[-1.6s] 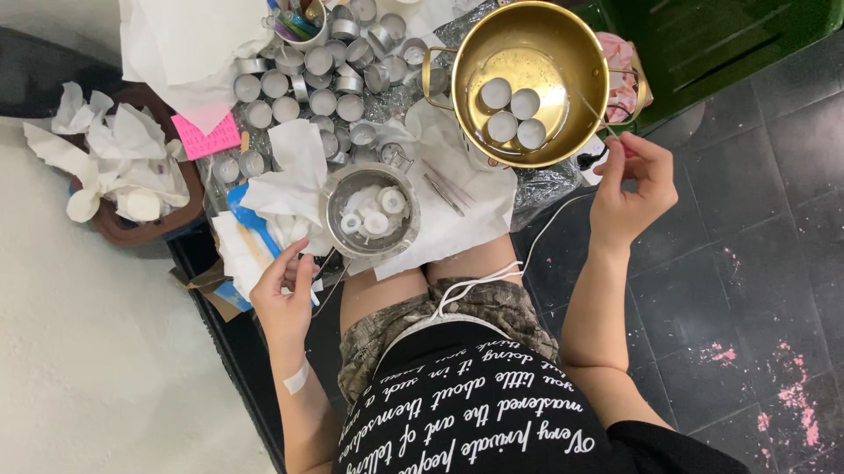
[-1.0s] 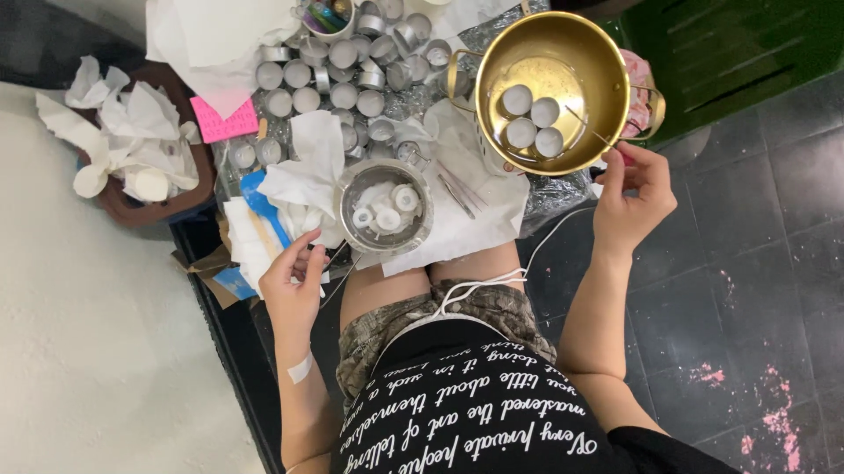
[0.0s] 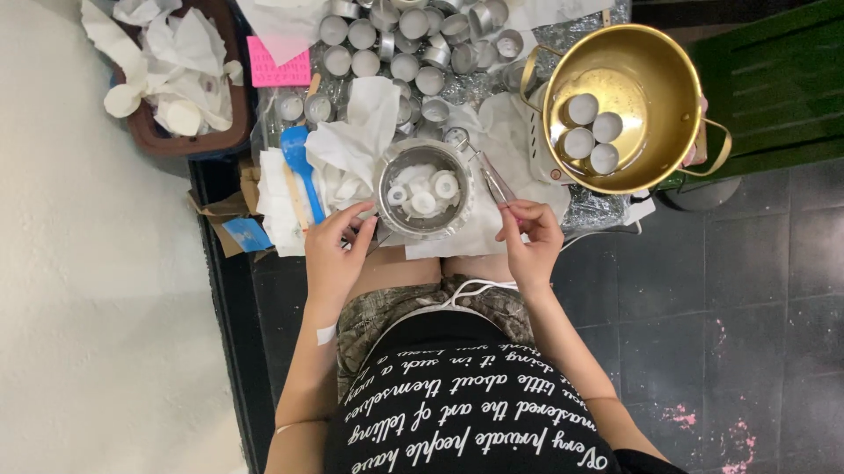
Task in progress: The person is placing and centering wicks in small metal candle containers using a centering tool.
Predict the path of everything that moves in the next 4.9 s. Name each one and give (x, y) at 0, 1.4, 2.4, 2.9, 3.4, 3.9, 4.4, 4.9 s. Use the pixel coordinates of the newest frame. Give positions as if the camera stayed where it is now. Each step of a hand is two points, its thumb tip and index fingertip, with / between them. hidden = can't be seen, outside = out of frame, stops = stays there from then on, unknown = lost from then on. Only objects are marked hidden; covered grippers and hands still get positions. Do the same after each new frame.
right hand: (505, 213)/(514, 214) (583, 186)/(616, 186) (587, 188)/(611, 196) (606, 192)/(622, 192) (603, 193)/(617, 195) stops

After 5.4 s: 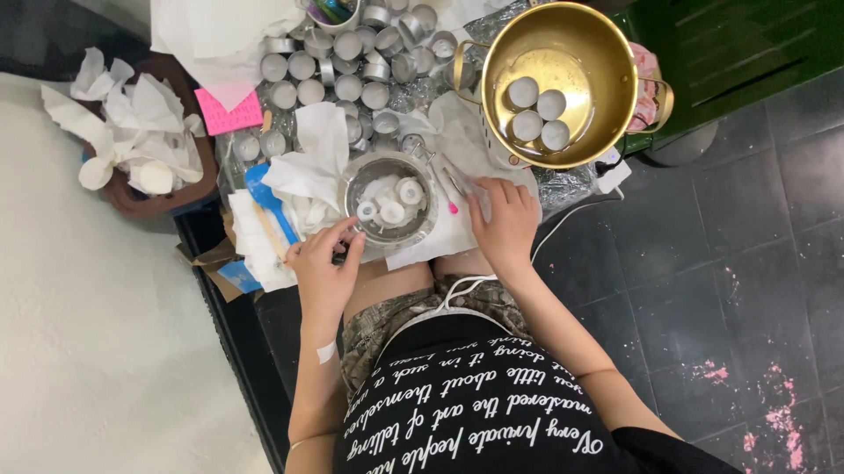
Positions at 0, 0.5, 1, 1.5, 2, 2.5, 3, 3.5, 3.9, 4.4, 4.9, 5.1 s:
thin metal needle tool with pink handle: (442, 187) (451, 198) (615, 132) (589, 127) (600, 118) (612, 120) (595, 120) (605, 118) (582, 125) (592, 117) (583, 111) (586, 107)
small metal tealight cup: (555, 136) (555, 136) (555, 136) (555, 136) (561, 132) (564, 132) (566, 130) (573, 132) (558, 129) (567, 122) (554, 126) (554, 125)
left hand: (365, 237)/(357, 223) (365, 238)/(358, 222) (365, 237)/(357, 223) (364, 236)/(356, 222) (363, 237)/(356, 223) (363, 237)/(357, 222) (363, 236)/(356, 222) (369, 206)/(363, 185) (450, 84)/(444, 62) (451, 72)/(445, 43) (448, 74)/(443, 35) (450, 73)/(446, 35)
right hand: (471, 200)/(479, 188) (458, 209)/(466, 204) (652, 135)/(657, 126) (601, 122)/(607, 109) (607, 111)/(623, 106) (633, 115)/(634, 103) (603, 113)/(614, 110) (614, 105)/(627, 98) (609, 118)/(600, 107) (599, 119)/(614, 110) (595, 102)/(600, 99) (609, 98)/(605, 97)

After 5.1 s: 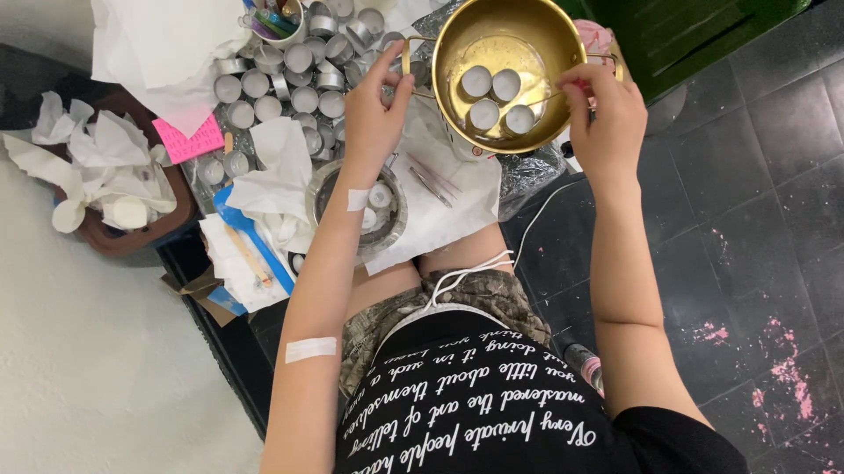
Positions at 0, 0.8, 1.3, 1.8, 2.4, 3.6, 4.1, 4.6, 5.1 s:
thin metal needle tool with pink handle: (549, 97) (549, 105) (507, 106) (503, 106) (526, 89) (503, 72) (507, 62) (535, 75) (537, 75)
right hand: (570, 86)/(565, 85) (575, 92)/(577, 88) (514, 98)/(519, 91) (508, 90)/(522, 87) (539, 71)/(542, 70) (505, 59)/(524, 54) (513, 53)/(524, 44) (544, 60)/(549, 55) (546, 54)/(563, 46)

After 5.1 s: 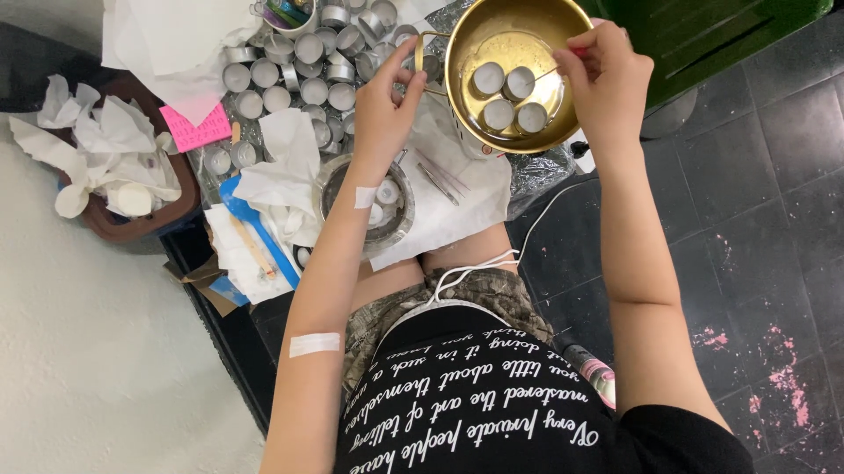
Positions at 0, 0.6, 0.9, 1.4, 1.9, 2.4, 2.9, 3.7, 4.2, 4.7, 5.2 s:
thin metal needle tool with pink handle: (551, 72) (544, 79) (551, 72) (548, 77) (513, 69) (511, 60) (528, 61) (553, 108) (546, 111) (532, 110) (542, 99)
small metal tealight cup: (531, 117) (531, 117) (531, 117) (531, 117) (531, 117) (531, 117) (531, 117) (531, 114) (516, 120) (518, 113) (510, 111)
small metal tealight cup: (498, 115) (498, 115) (498, 115) (498, 115) (498, 115) (498, 115) (498, 115) (498, 115) (488, 111) (480, 103) (480, 103)
right hand: (561, 51)/(579, 43) (548, 69)/(560, 61) (554, 59)/(572, 55) (566, 60)/(562, 40) (525, 51)/(534, 44) (497, 50)/(530, 43) (536, 46)/(532, 34) (563, 90)/(568, 78) (564, 112)/(560, 93) (550, 117)/(537, 88) (545, 87)/(571, 86)

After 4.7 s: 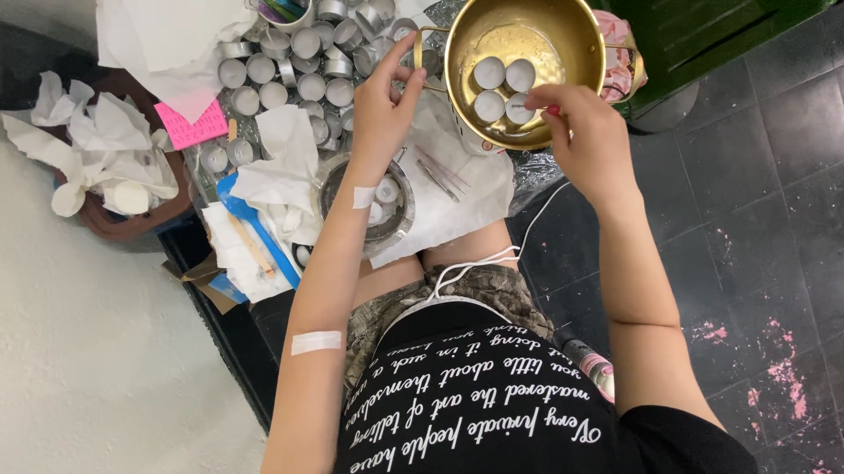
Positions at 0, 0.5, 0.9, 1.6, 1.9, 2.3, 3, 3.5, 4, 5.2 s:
thin metal needle tool with pink handle: (534, 107) (544, 95) (547, 96) (560, 94) (554, 96) (556, 105) (556, 125) (568, 118) (559, 112) (544, 124)
small metal tealight cup: (520, 109) (511, 107) (512, 112) (548, 83) (516, 100) (527, 112) (531, 115) (533, 116) (529, 109) (525, 116)
right hand: (552, 113)/(539, 83) (546, 82)/(573, 81) (557, 91)/(573, 82) (568, 99)/(572, 99) (573, 95)/(595, 89) (573, 102)/(584, 96) (570, 134)/(588, 134) (594, 115)/(611, 112) (577, 111)/(585, 104) (574, 137)/(570, 135)

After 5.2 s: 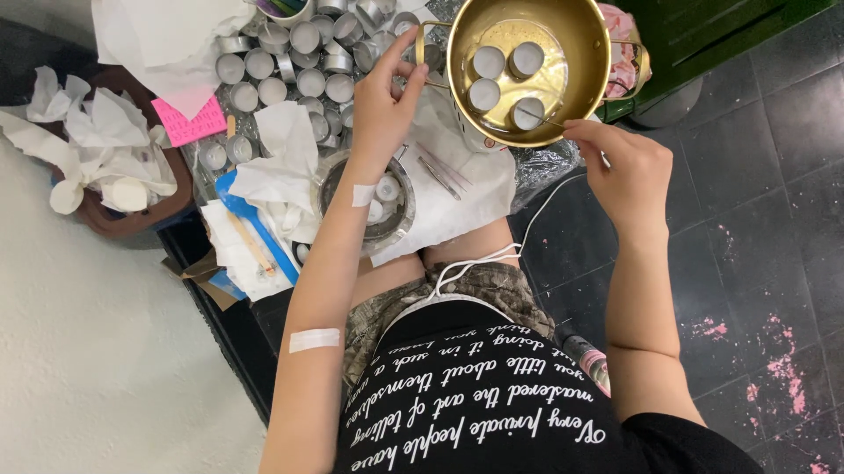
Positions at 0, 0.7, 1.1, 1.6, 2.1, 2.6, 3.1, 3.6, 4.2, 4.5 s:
thin metal needle tool with pink handle: (547, 121) (553, 136) (559, 127) (561, 127) (544, 118) (582, 58) (549, 36) (551, 33) (514, 40) (501, 46)
small metal tealight cup: (527, 113) (535, 111) (527, 115) (523, 114) (517, 107) stops
right hand: (578, 135)/(573, 133) (549, 157)/(571, 148) (571, 135)/(587, 133) (588, 137)/(587, 128) (565, 115)/(569, 110) (603, 60)/(601, 51) (572, 37)/(567, 28) (566, 20)/(589, 20) (537, 39)/(534, 32) (518, 37)/(524, 37)

